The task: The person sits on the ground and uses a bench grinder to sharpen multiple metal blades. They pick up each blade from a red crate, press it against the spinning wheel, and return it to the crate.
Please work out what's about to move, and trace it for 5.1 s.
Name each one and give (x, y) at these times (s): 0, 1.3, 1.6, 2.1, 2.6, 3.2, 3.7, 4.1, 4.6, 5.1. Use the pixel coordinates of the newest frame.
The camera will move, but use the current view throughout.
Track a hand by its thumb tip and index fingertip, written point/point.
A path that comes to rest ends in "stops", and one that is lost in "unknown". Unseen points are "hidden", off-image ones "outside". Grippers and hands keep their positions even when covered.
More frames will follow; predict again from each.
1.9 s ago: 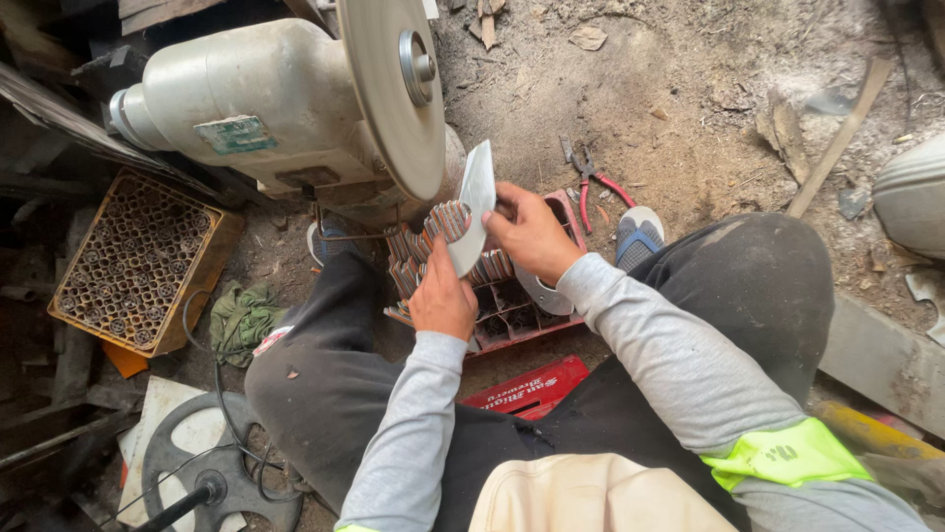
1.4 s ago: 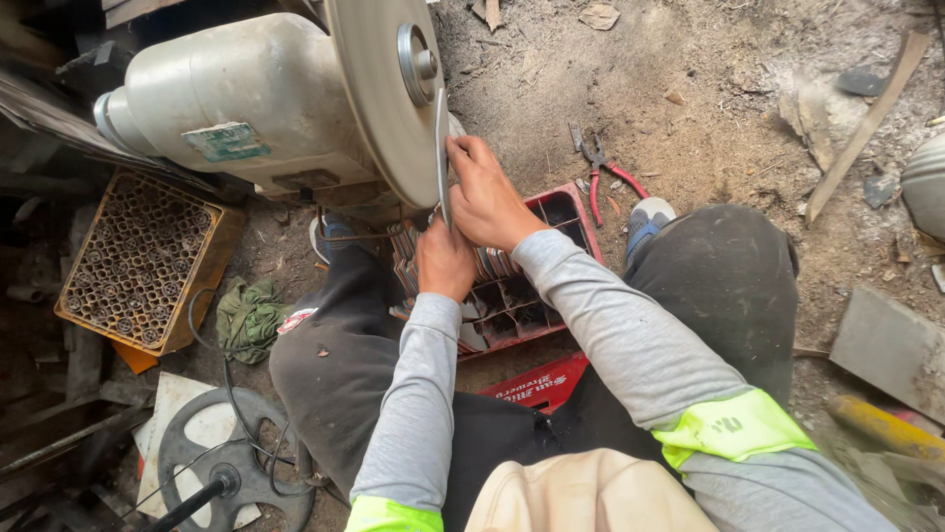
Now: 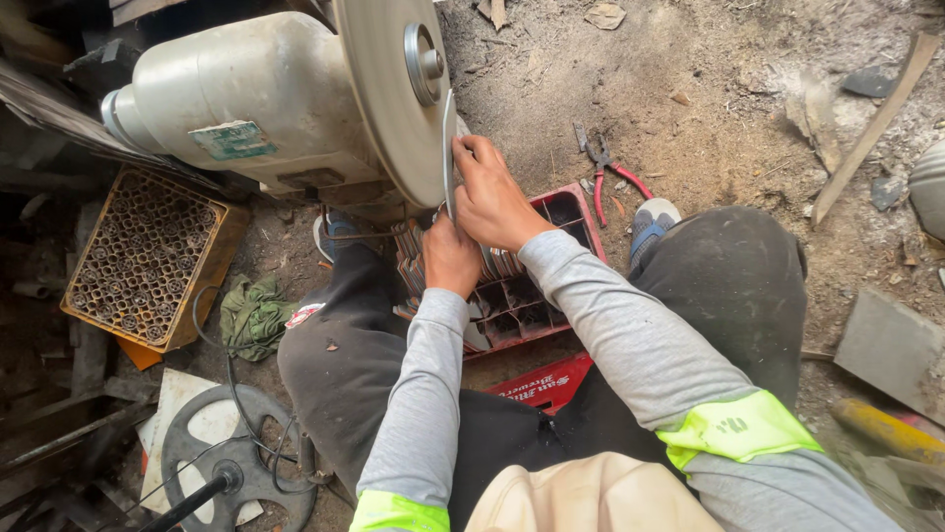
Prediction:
silver curved metal blade: (447, 158) (486, 260) (449, 186) (441, 182) (460, 228) (439, 195) (454, 233) (438, 196) (459, 250) (452, 215)
left hand: (463, 215)/(466, 208) (509, 304)/(468, 250) (466, 242)/(475, 224) (451, 234)/(462, 227) (476, 278)/(444, 237) (451, 249)/(461, 237) (471, 280)/(443, 236) (453, 247)/(460, 227) (467, 293)/(446, 251) (467, 266)/(459, 232)
right hand: (466, 188)/(458, 139) (513, 222)/(501, 215) (468, 192)/(457, 162) (466, 205)/(448, 162) (495, 228)/(468, 213) (463, 219)/(444, 173) (481, 239)/(453, 222) (462, 217)/(441, 178) (500, 260)/(472, 243) (474, 227)/(457, 194)

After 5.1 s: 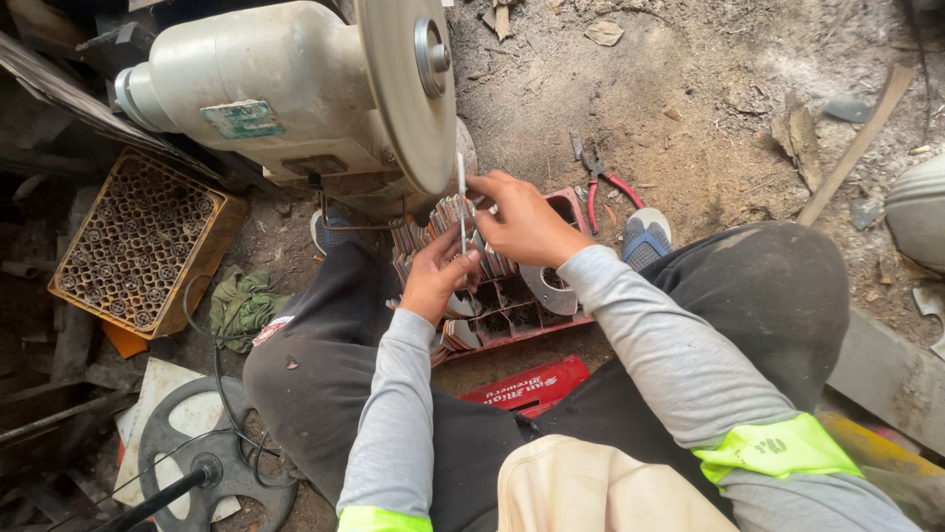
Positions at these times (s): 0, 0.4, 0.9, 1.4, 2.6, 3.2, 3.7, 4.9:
silver curved metal blade: (462, 204) (440, 196) (481, 258) (492, 195) (442, 152) (474, 212) (447, 160) (575, 250)
left hand: (474, 255)/(467, 223) (458, 257)/(467, 237) (454, 287)/(453, 237) (522, 270)/(487, 230) (453, 232)/(466, 219) (467, 286)/(460, 241) (461, 252)/(462, 219) (500, 308)/(488, 276)
right hand: (485, 215)/(469, 183) (474, 222)/(453, 181) (506, 232)/(493, 229) (503, 227)/(513, 206) (467, 196)/(454, 155) (499, 229)/(472, 205) (466, 201)/(453, 156) (594, 245)/(590, 238)

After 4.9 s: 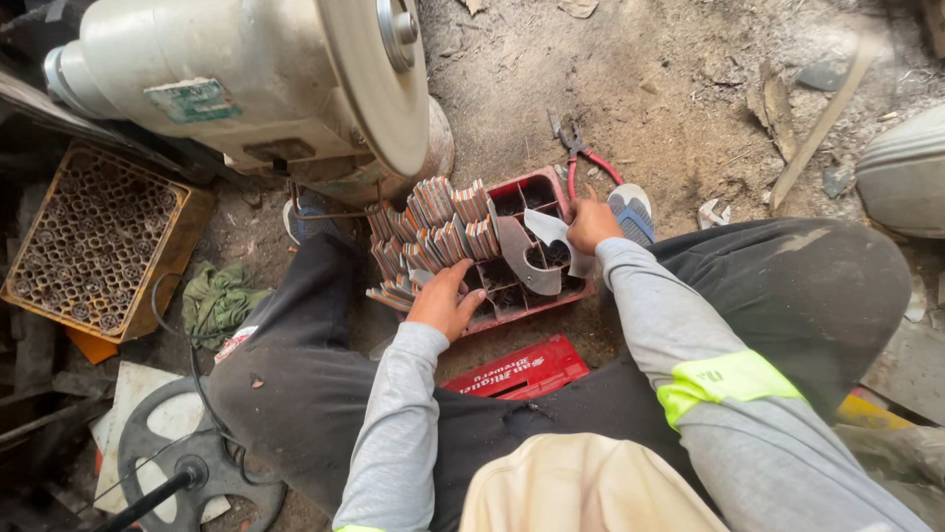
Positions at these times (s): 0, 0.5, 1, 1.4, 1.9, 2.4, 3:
dark curved metal blade with orange edge: (518, 257) (512, 244) (497, 253) (509, 249) (435, 121) (426, 125) (424, 164)
left hand: (481, 295)/(468, 263) (483, 298)/(469, 266) (490, 278)/(463, 229) (491, 289)/(506, 266) (440, 208)/(450, 198) (439, 214)/(450, 210) (449, 238)/(447, 211)
right hand: (576, 226)/(571, 219) (538, 279)/(538, 263) (556, 221)/(543, 212) (515, 197)/(498, 191) (445, 167)/(436, 113) (453, 174)/(432, 121) (447, 167)/(436, 136)

